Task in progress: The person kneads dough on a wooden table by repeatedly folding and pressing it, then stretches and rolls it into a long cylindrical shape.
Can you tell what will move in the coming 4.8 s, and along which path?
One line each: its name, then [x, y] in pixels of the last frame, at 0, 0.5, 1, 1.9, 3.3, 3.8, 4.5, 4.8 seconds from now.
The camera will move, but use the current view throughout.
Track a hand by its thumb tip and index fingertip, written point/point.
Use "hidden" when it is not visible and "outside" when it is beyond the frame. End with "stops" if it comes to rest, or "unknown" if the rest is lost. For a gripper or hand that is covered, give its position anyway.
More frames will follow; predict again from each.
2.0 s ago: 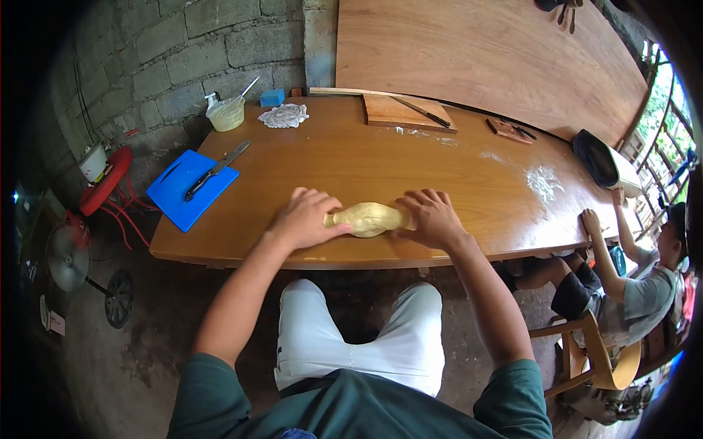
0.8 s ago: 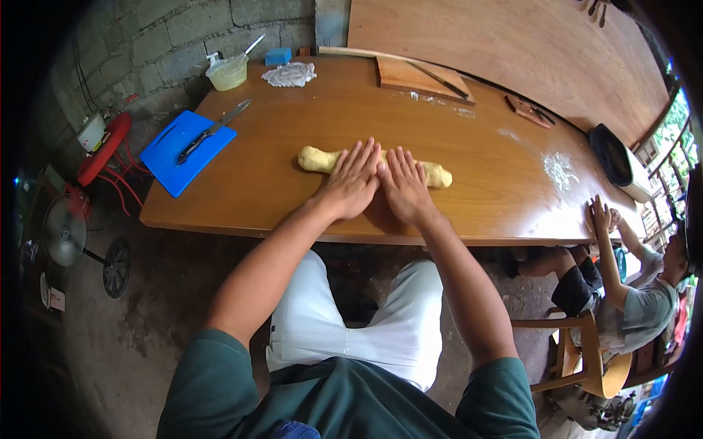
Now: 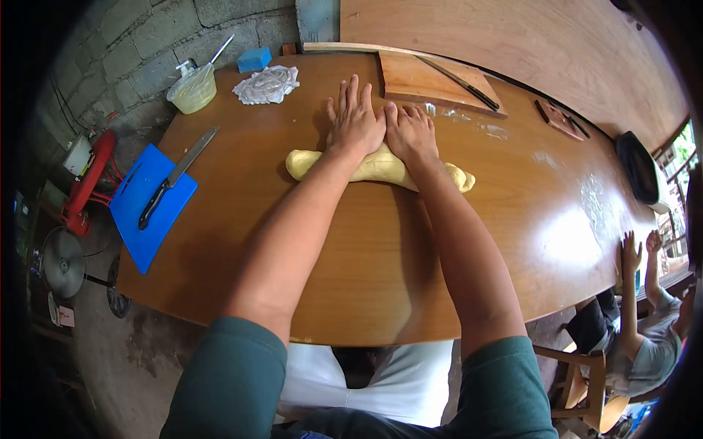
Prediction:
yellow dough: [380, 167] [380, 192] [373, 269] [377, 209] [375, 255] [379, 278] [372, 225] [376, 184]
left hand: [387, 105]/[364, 83] [382, 148]/[371, 133] [355, 289]/[354, 259] [342, 159]/[338, 140] [327, 257]/[327, 217] [248, 283]/[250, 249] [396, 223]/[375, 179] [393, 136]/[370, 116]
right hand: [390, 105]/[396, 107] [392, 149]/[402, 144] [390, 284]/[407, 256] [432, 182]/[441, 184] [432, 270]/[442, 250] [509, 287]/[520, 259] [383, 221]/[403, 184] [387, 145]/[401, 134]

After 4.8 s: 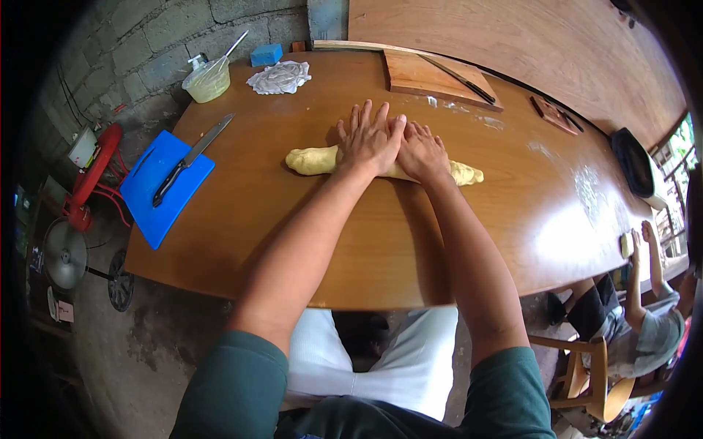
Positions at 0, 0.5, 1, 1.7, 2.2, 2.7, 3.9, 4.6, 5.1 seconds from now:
yellow dough: [384, 164] [391, 136] [390, 156] [384, 222] [393, 207] [394, 154] [391, 230] [391, 183] [392, 141]
left hand: [401, 119]/[380, 104] [401, 78]/[392, 77] [392, 115]/[379, 114] [364, 260]/[358, 234] [402, 234]/[394, 189] [408, 115]/[393, 97] [375, 262]/[356, 242] [393, 164]/[386, 142] [393, 88]/[381, 82]
right hand: [395, 128]/[407, 121] [395, 91]/[402, 88] [399, 117]/[421, 117] [394, 243]/[422, 225] [401, 243]/[430, 201] [411, 120]/[427, 116] [423, 244]/[446, 229] [396, 161]/[406, 153] [401, 88]/[407, 101]

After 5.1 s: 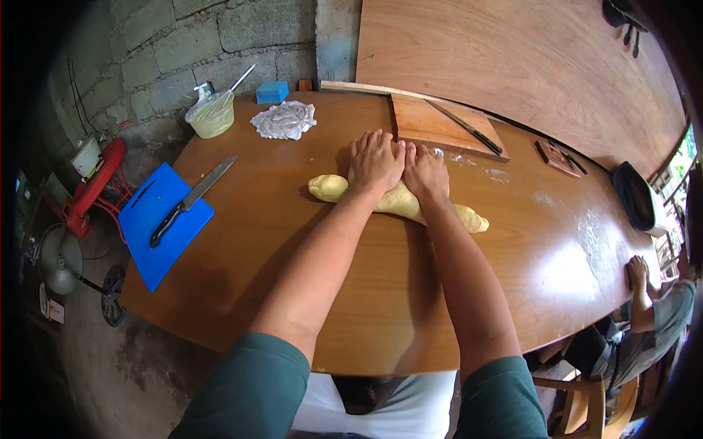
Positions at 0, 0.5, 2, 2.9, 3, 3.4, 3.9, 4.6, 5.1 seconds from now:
yellow dough: [398, 200] [396, 216] [397, 227] [398, 205] [396, 213] [396, 247] [393, 345] [414, 325] [416, 291]
left hand: [401, 144]/[388, 135] [393, 177]/[378, 164] [402, 208]/[394, 179] [394, 161]/[383, 141] [392, 176]/[378, 158] [386, 259]/[368, 247] [338, 360]/[341, 327] [277, 300]/[281, 278] [396, 321]/[396, 274]
right hand: [409, 145]/[415, 157] [407, 176]/[414, 178] [398, 199]/[412, 187] [407, 161]/[415, 165] [405, 170]/[415, 173] [393, 256]/[418, 243] [435, 361]/[461, 326] [499, 321]/[507, 305] [390, 307]/[426, 264]

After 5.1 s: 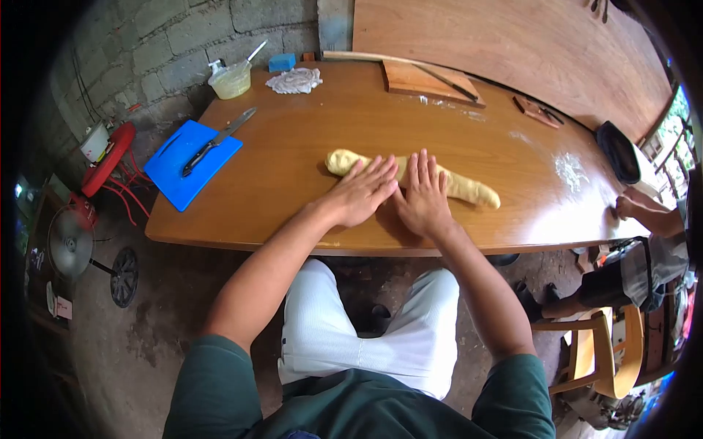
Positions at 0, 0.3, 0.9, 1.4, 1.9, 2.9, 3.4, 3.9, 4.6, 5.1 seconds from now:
yellow dough: [409, 172] [405, 155] [408, 129] [406, 144] [409, 170] [408, 144] [409, 128] [408, 148] [411, 193] [389, 190]
left hand: [395, 186]/[393, 163] [400, 134]/[392, 122] [401, 89]/[394, 83] [394, 121]/[381, 110] [372, 176]/[368, 166] [409, 105]/[400, 92] [405, 87]/[398, 86] [397, 123]/[390, 114] [359, 196]/[349, 179] [314, 196]/[308, 180]
right hand: [390, 188]/[415, 158] [397, 135]/[418, 125] [411, 90]/[417, 96] [406, 111]/[414, 113] [413, 178]/[425, 168] [410, 112]/[420, 110] [411, 91]/[417, 94] [413, 124]/[421, 134] [466, 215]/[479, 194] [469, 196]/[479, 186]

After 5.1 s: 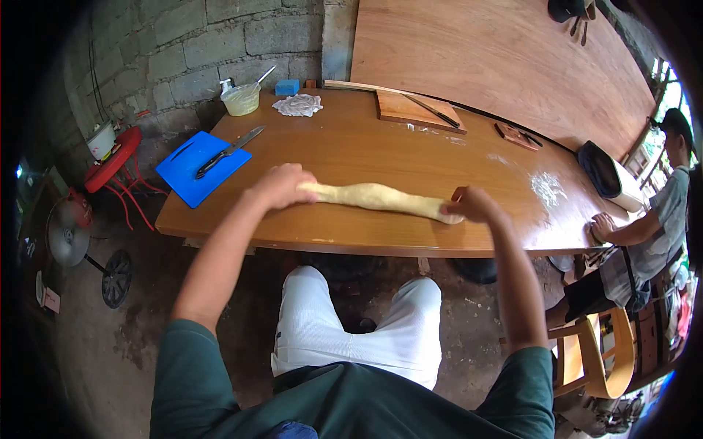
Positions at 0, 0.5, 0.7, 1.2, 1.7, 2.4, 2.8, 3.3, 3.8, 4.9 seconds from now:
yellow dough: [377, 198] [379, 182] [379, 173] [379, 156] [379, 151] [379, 177] [376, 197] [397, 127] [378, 200] [380, 154]
left hand: [314, 199]/[309, 188] [389, 200]/[381, 176] [389, 167]/[378, 153] [387, 119]/[378, 116] [385, 115]/[381, 117] [375, 186]/[368, 177] [334, 209]/[328, 190] [282, 137]/[287, 119] [332, 204]/[334, 176] [386, 115]/[376, 110]
right hand: [444, 204]/[454, 197] [391, 203]/[401, 182] [384, 175]/[400, 161] [386, 124]/[397, 126] [386, 122]/[388, 127] [387, 182]/[404, 177] [416, 222]/[433, 206] [526, 153]/[513, 142] [438, 208]/[443, 197] [390, 121]/[397, 120]

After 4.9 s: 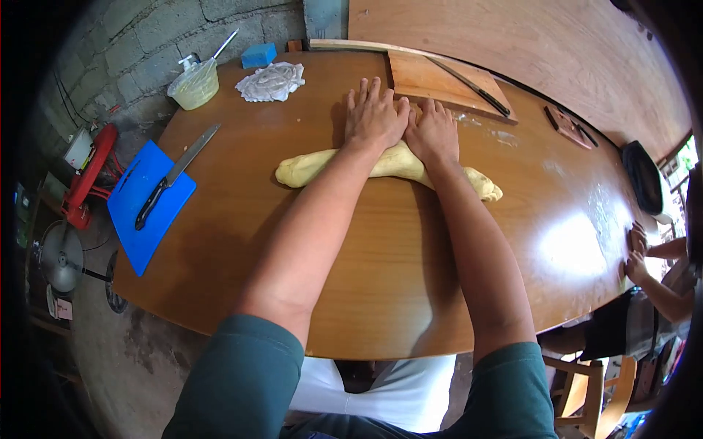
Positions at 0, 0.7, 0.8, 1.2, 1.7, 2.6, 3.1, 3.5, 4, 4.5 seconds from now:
yellow dough: [392, 164] [392, 202] [393, 217] [379, 301] hidden [372, 227] [373, 156] [373, 160] [374, 207] [367, 306]
left hand: [404, 100]/[387, 88] [390, 184]/[378, 166] [391, 218]/[375, 203] [320, 308]/[306, 270] [121, 432]/[108, 370] [395, 224]/[377, 176] [383, 89]/[373, 97] [385, 101]/[377, 106] [386, 211]/[352, 202] [303, 314]/[290, 278]
right hand: [410, 110]/[422, 106] [405, 192]/[426, 180] [408, 220]/[433, 212] [431, 329]/[456, 291] unknown

